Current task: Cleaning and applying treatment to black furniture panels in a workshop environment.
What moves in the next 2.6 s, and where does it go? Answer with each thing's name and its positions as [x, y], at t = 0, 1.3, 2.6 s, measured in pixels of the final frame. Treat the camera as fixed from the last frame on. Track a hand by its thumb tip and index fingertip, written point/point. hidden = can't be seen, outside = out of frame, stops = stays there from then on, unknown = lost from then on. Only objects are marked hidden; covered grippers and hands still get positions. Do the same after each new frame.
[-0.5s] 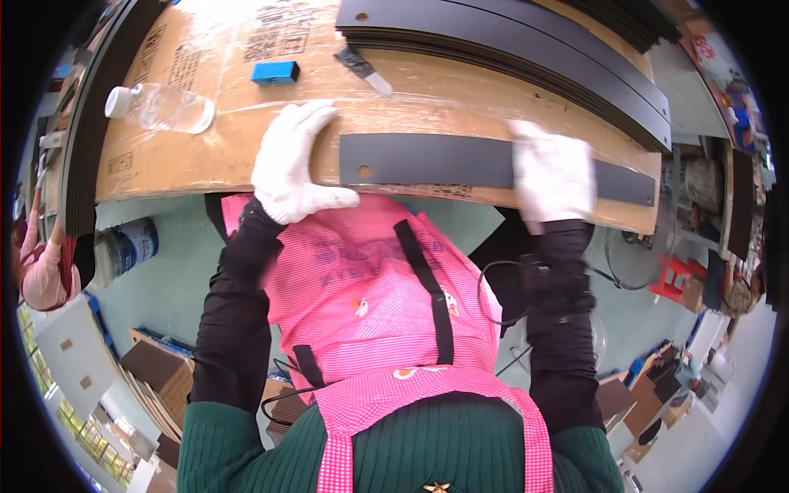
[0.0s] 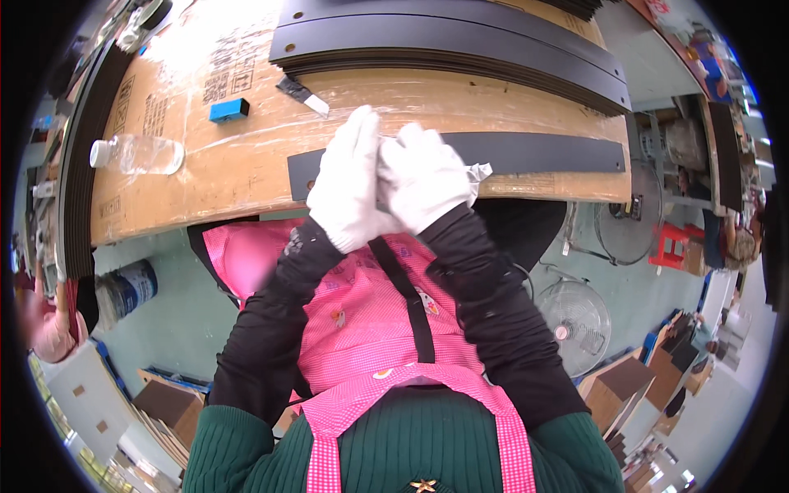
white wiping cloth: [476, 176] [492, 155] [531, 174]
left hand: [405, 214]/[370, 112] [408, 173]/[387, 123] [367, 183]/[361, 133]
right hand: [408, 141]/[420, 139] [394, 132]/[398, 122] [451, 125]/[460, 122]

